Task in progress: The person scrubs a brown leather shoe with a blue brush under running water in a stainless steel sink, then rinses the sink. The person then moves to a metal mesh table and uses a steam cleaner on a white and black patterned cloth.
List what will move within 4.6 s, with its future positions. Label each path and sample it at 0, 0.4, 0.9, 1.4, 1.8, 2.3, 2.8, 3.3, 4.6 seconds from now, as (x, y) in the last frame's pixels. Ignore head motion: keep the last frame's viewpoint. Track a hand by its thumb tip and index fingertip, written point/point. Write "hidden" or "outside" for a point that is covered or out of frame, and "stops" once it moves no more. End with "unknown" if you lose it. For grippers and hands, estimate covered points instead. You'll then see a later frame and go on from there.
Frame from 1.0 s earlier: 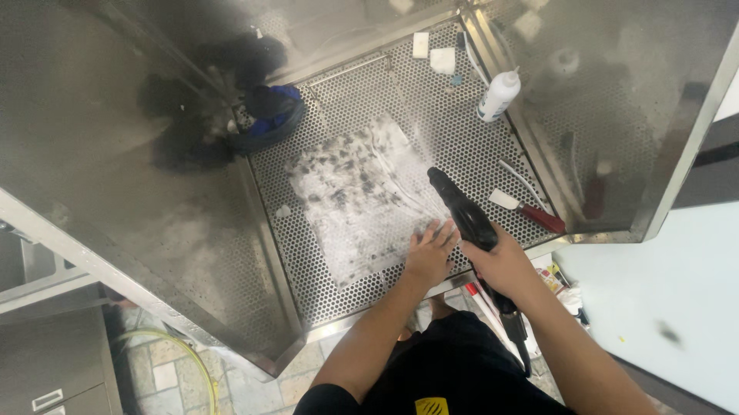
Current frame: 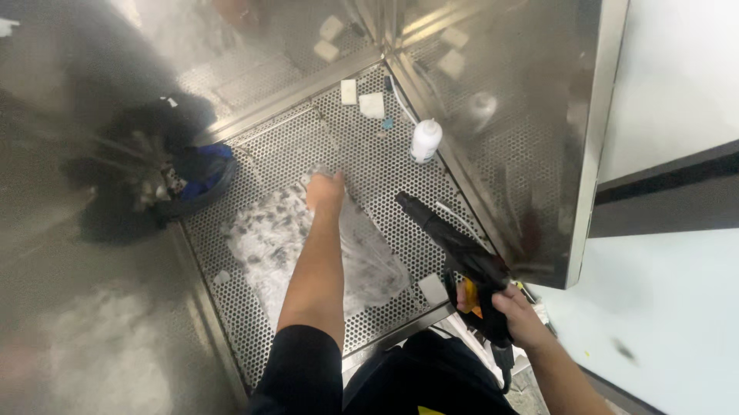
black steam cleaner gun: (468, 256) (457, 263) (395, 288) (387, 311) (364, 321) (364, 312) (355, 310) (357, 306) (375, 258)
white cloth with black spots: (303, 254) (302, 243) (292, 255) (289, 262) stops
left hand: (339, 173)/(324, 182) (353, 167)/(346, 167) (385, 301)/(379, 274) (388, 313)/(393, 283) (386, 317)/(401, 294) (384, 320)/(400, 292) (386, 319)/(401, 291) (387, 319)/(401, 293) (369, 293)/(347, 227)
right hand: (496, 297)/(464, 281) (472, 295)/(456, 292) (405, 322)/(397, 319) (394, 343)/(392, 346) (371, 352)/(375, 362) (368, 339)/(372, 347) (358, 338)/(364, 347) (365, 332)/(364, 338) (371, 285)/(385, 298)

